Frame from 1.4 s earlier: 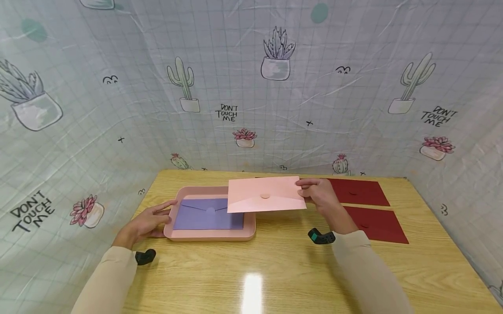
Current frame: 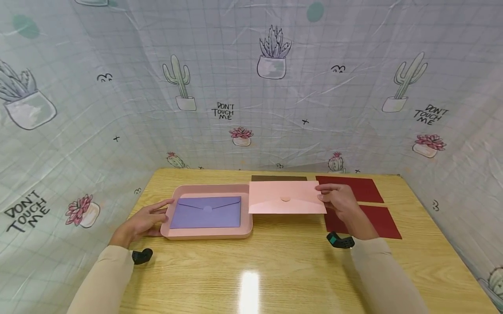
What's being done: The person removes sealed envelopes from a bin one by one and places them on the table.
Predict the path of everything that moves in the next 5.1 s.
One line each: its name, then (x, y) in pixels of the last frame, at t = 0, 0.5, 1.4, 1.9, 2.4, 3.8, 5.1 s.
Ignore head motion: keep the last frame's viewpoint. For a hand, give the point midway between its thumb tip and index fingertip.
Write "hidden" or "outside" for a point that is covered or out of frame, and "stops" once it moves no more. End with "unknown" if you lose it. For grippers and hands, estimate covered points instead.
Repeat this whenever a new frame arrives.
pink envelope: (286, 197) (289, 200) (290, 206) (287, 211) (285, 212) stops
right hand: (316, 191) (318, 194) (318, 200) (315, 205) (313, 207) stops

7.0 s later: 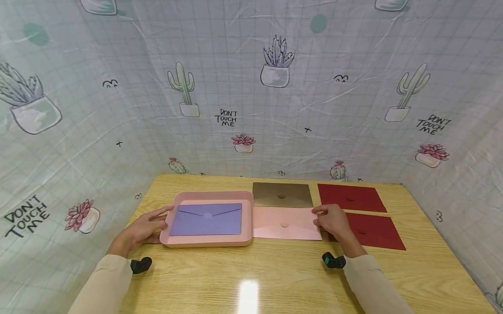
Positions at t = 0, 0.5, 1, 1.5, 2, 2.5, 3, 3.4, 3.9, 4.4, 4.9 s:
right hand: (311, 218) (313, 217) (304, 212) (290, 211) (280, 211) (273, 211) (263, 213) (255, 214) (246, 215) (240, 215) (234, 207)

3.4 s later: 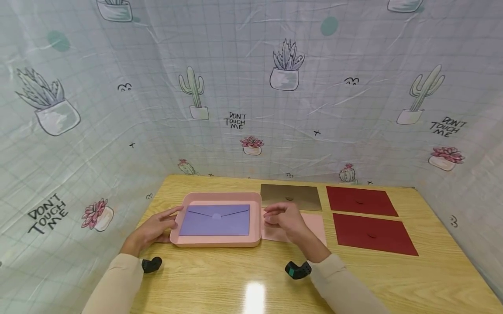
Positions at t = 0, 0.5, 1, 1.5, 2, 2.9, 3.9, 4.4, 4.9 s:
purple envelope: (216, 220) (216, 220) (216, 220) (216, 220) (216, 220) (215, 219) (217, 218) (221, 217) (227, 217)
right hand: (264, 216) (255, 216) (248, 216) (243, 208) (239, 207) (244, 212) (245, 211) (250, 211) (258, 211)

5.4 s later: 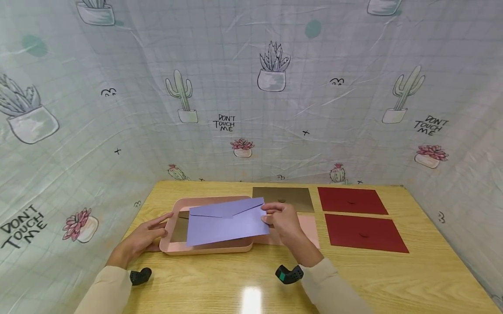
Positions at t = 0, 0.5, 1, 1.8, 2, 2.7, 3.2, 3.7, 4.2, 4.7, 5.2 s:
purple envelope: (228, 222) (239, 224) (248, 225) (266, 223) (270, 224) (285, 226) (294, 225) (305, 225) (314, 224) (324, 223) (334, 223)
right hand: (259, 214) (273, 217) (282, 217) (299, 219) (303, 220) (318, 222) (327, 221) (336, 221) (346, 220) (357, 220) (367, 221)

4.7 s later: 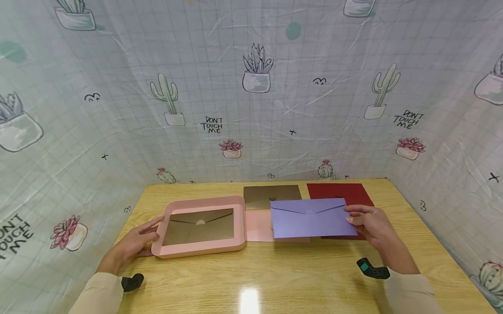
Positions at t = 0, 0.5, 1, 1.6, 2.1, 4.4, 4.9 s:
purple envelope: (312, 218) (321, 217) (332, 218) (342, 223) hidden hidden (368, 259)
right hand: (343, 214) (352, 214) (363, 216) (374, 223) unknown

